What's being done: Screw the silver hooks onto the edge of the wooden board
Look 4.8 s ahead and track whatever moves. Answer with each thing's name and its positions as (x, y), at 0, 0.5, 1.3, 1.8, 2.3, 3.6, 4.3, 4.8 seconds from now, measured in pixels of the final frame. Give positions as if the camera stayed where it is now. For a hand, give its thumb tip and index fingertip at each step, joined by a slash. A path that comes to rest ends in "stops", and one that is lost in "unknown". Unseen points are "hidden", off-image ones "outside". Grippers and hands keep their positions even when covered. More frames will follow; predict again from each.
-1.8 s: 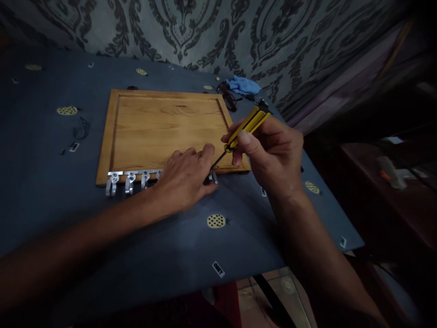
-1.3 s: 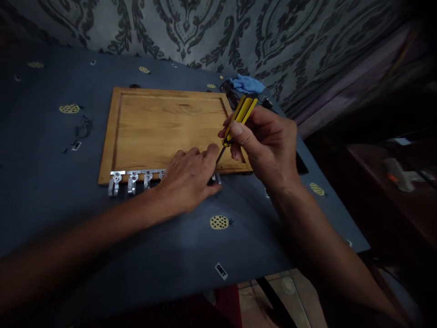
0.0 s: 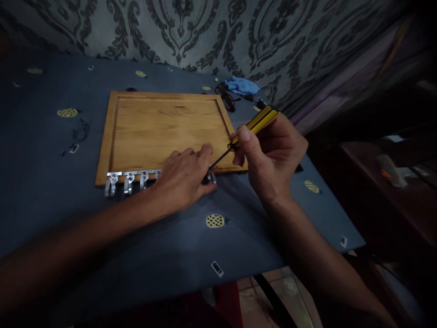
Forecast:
yellow and black screwdriver: (246, 134) (241, 135) (235, 130) (250, 137) (246, 138) (233, 139) (238, 141) (231, 139)
right hand: (235, 127)/(241, 137) (227, 134)/(231, 135) (218, 128)/(227, 139) (236, 131)/(239, 142) (229, 137)/(236, 146) (220, 147)/(223, 149) (217, 148)/(235, 152) (214, 145)/(224, 151)

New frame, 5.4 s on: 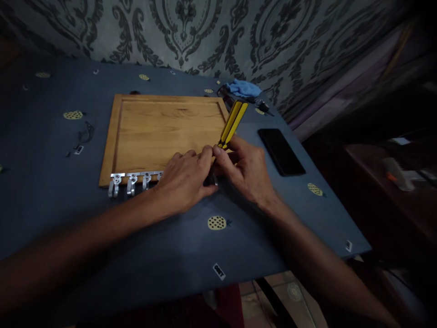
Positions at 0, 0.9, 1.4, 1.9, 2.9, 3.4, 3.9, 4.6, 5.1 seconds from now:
yellow and black screwdriver: (228, 133) (208, 141) (208, 141) (208, 141) (208, 141) (207, 143) (204, 143) (211, 75) (233, 122)
left hand: (213, 184)/(209, 160) (212, 184)/(209, 157) (212, 184)/(209, 155) (212, 183)/(209, 157) (209, 186)/(212, 158) (209, 129)/(207, 125) (205, 142)/(206, 123) (220, 80)/(213, 75) (236, 130)/(251, 94)
right hand: (208, 148)/(220, 158) (212, 156)/(215, 165) (219, 165)/(212, 162) (214, 182)/(207, 170) (214, 186)/(208, 170) (213, 192)/(207, 170) (210, 189)/(208, 169) stops

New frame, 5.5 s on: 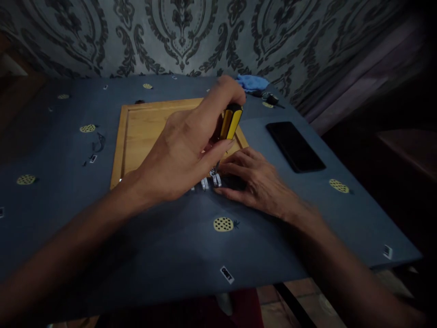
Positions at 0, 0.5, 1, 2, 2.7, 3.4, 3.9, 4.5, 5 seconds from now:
yellow and black screwdriver: (227, 131) (229, 134) (233, 135) hidden hidden hidden hidden (242, 118) hidden
left hand: (226, 143)/(243, 113) (222, 147)/(243, 118) (225, 146)/(247, 118) (232, 131)/(239, 136) (281, 93)/(269, 127) (283, 87)/(259, 121) (327, 68)/(274, 136) (267, 106)/(255, 123) (281, 97)/(272, 128)

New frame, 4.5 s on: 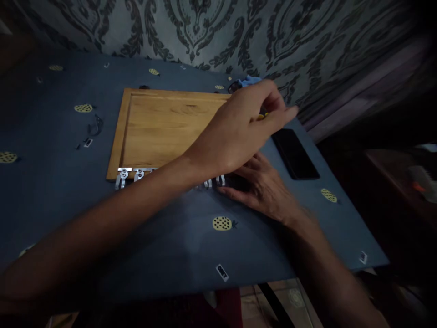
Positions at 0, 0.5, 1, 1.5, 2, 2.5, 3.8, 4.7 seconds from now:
left hand: (292, 106)/(278, 123) (310, 98)/(295, 130) (339, 59)/(302, 110) (325, 90)/(285, 122) (325, 103)/(285, 129) (321, 97)/(292, 124) (339, 64)/(286, 121) (358, 121)/(294, 144)

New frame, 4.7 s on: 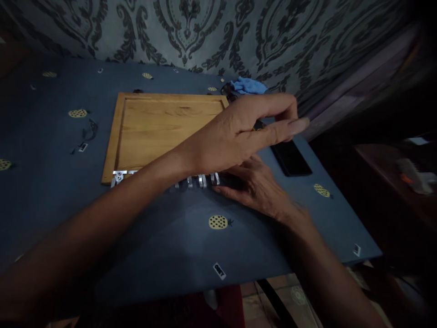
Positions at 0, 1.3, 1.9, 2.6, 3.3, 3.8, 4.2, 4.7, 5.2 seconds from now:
yellow and black screwdriver: hidden (254, 124) (250, 125) (250, 126) (250, 126) (242, 129) (244, 129) (241, 129) (252, 133)
left hand: (333, 118)/(279, 142) (261, 135)/(262, 136) (260, 138)/(251, 140) (255, 138)/(253, 140) (255, 139)/(251, 140) (238, 142)/(240, 141) (234, 141)/(263, 123) (248, 141)/(246, 130) (252, 143)/(244, 143)

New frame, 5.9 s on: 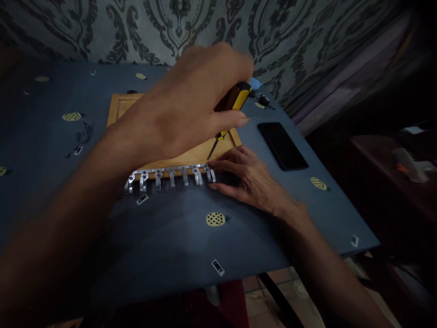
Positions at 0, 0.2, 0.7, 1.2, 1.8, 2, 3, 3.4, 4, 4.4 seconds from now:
yellow and black screwdriver: (231, 111) (231, 116) (232, 124) (229, 122) (230, 115) (229, 114) (227, 120) (226, 115) (160, 87) (128, 121)
left hand: (244, 119)/(226, 115) (240, 123)/(222, 118) (240, 128)/(226, 129) (231, 126)/(228, 121) (223, 113)/(236, 114) (222, 111)/(235, 109) (221, 118)/(231, 120) (223, 115)/(234, 114) (171, 84)/(170, 85) (122, 117)/(118, 114)
right hand: (209, 187)/(206, 166) (209, 187)/(206, 166) (209, 187)/(206, 167) (209, 187)/(206, 167) (209, 187)/(206, 166) (208, 187)/(206, 166) (210, 188)/(209, 160) (219, 169)/(215, 158) (226, 158)/(222, 156) (225, 159)/(220, 157)

